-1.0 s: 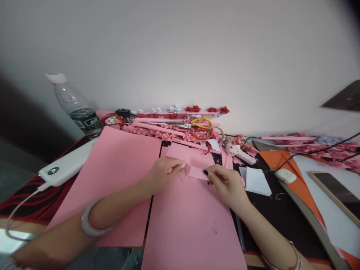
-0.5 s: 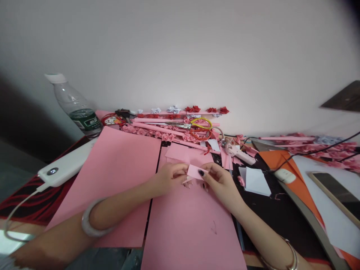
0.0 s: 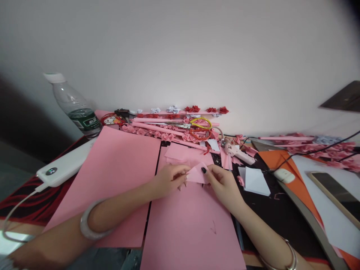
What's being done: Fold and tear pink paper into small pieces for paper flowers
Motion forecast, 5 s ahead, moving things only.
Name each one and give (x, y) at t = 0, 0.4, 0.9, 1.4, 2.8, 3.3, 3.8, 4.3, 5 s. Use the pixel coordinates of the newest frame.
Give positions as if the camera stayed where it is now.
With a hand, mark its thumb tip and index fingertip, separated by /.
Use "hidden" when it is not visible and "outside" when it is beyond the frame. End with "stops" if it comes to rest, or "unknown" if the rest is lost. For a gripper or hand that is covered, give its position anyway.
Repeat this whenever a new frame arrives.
small folded pink paper: (197, 175) (194, 181) (193, 179) (190, 185) (206, 167) (192, 186) (198, 170) (196, 178) (195, 179)
left hand: (189, 176)/(193, 177) (190, 180)/(189, 182) (187, 175)/(189, 173) (189, 178)/(192, 181) (181, 166)/(185, 168) (192, 178)/(193, 181) (191, 176)/(192, 163) (194, 184)/(204, 177) (189, 174)/(194, 170)
right hand: (205, 171)/(205, 181) (201, 173)/(198, 177) (201, 178)/(195, 184) (199, 181)/(196, 187) (213, 167)/(209, 169) (199, 179)/(192, 174) (206, 170)/(206, 159) (199, 178)/(198, 164) (201, 174)/(197, 170)

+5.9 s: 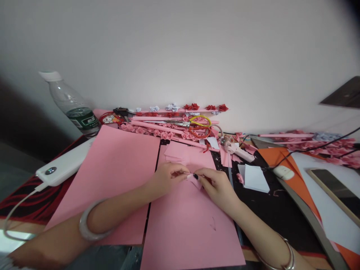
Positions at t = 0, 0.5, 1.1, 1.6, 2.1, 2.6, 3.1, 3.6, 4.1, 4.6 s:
small folded pink paper: (193, 180) (203, 164) (202, 167) (191, 174) (191, 175) (194, 178) (195, 184) (195, 184) (196, 183) (199, 175)
left hand: (188, 175)/(191, 176) (181, 167)/(186, 170) (179, 161)/(183, 163) (191, 176)/(196, 176) (194, 175)/(195, 178) (188, 175)/(195, 167) (189, 184)/(192, 179) (187, 181)/(188, 181) (190, 184)/(189, 181) (192, 180)/(196, 179)
right hand: (200, 177)/(193, 178) (211, 167)/(205, 164) (209, 166)/(208, 173) (201, 174)/(193, 167) (198, 177)/(192, 166) (204, 170)/(205, 178) (201, 171)/(201, 177) (202, 171)/(203, 176) (203, 171)/(204, 176) (206, 167)/(210, 177)

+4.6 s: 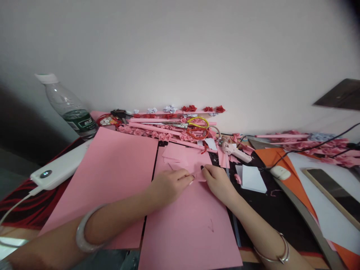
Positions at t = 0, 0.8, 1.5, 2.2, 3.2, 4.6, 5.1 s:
small folded pink paper: (197, 176) (194, 182) (193, 183) (194, 182) (195, 182) (194, 178) (191, 172)
narrow pink paper scrap: hidden hidden hidden hidden (199, 180) (204, 168) (210, 165)
left hand: (190, 182)/(193, 180) (188, 180)/(188, 182) (188, 181)/(188, 183) (190, 181)/(191, 180) (190, 185)/(194, 177) (192, 184)/(195, 180) (185, 174)/(193, 165)
right hand: (204, 168)/(208, 178) (200, 173)/(202, 178) (198, 173)/(200, 177) (202, 174)/(203, 180) (204, 173)/(205, 179) (207, 167)/(209, 174) (211, 168)/(208, 162)

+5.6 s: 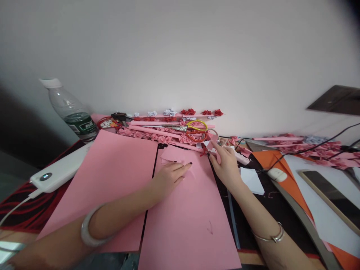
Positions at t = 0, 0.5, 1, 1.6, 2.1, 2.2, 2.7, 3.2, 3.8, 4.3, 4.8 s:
small folded pink paper: (190, 173) (192, 171) (201, 165) (201, 165) (195, 170) (195, 170) (195, 172) (193, 178) (190, 183) (190, 186) (190, 187)
left hand: (184, 176)/(192, 165) (185, 177)/(190, 180) (172, 160)/(179, 153) (176, 173)/(182, 164) (179, 175)/(179, 178) (180, 177)/(180, 178) (181, 175)/(182, 177) (180, 177)/(184, 179) (187, 184)/(188, 178) stops
right hand: (212, 155)/(211, 142) (198, 176)/(200, 179) (207, 166)/(212, 175) (206, 166)/(212, 174) (202, 171)/(209, 176) (202, 170)/(210, 176) (202, 172)/(206, 175) (200, 175)/(203, 178) (196, 179)/(199, 180) (194, 178)/(194, 178) (193, 180)/(192, 179)

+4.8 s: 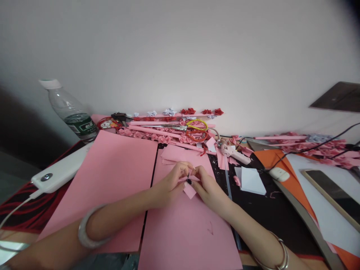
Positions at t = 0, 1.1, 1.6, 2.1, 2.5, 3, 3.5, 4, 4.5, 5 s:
small folded pink paper: (190, 187) (194, 183) (192, 180) (193, 178) (194, 176) (191, 179) (193, 182) (196, 178) (190, 174) (192, 173)
left hand: (186, 183)/(189, 179) (190, 180)/(186, 191) (191, 179)/(191, 192) (192, 181)/(190, 193) (190, 178)/(188, 194) (189, 179)/(190, 188) (192, 191)/(190, 200) (189, 178)/(188, 182) (187, 175)/(185, 180) (186, 175)/(179, 184)
right hand: (193, 180)/(192, 179) (195, 176)/(198, 176) (194, 175)/(192, 180) (199, 172)/(200, 180) (209, 164)/(209, 172) (196, 172)/(198, 185) (197, 170)/(200, 184) (202, 168)/(211, 181) (198, 169)/(203, 178) (200, 168)/(205, 176)

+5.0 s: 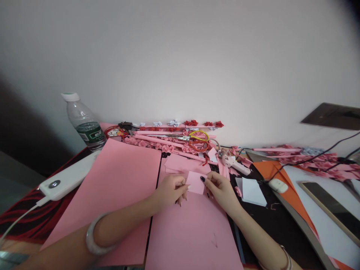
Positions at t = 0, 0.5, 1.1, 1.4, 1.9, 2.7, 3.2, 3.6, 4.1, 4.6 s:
small folded pink paper: (196, 182) (192, 170) (184, 166) (184, 169) (184, 169) (192, 179) stops
stack of small pink paper squares: (177, 166) (177, 166) (177, 166) (177, 166) (180, 166) (191, 171) (193, 171) (193, 174) (193, 175) (191, 179)
left hand: (191, 185)/(184, 194) (192, 203)/(186, 208) (179, 174)/(181, 159) (178, 177)/(178, 165) (178, 178)/(179, 165) (186, 172)/(185, 181) (187, 177)/(189, 161) (187, 178)/(192, 164) (186, 178)/(193, 169) (184, 177)/(183, 185)
right hand: (204, 178)/(208, 186) (200, 167)/(205, 173) (190, 165)/(191, 167) (192, 163)/(191, 162) (184, 163)/(188, 166) (203, 174)/(203, 178) (204, 178)/(201, 160) (203, 179)/(197, 169) (202, 182)/(198, 169) (202, 180)/(204, 174)

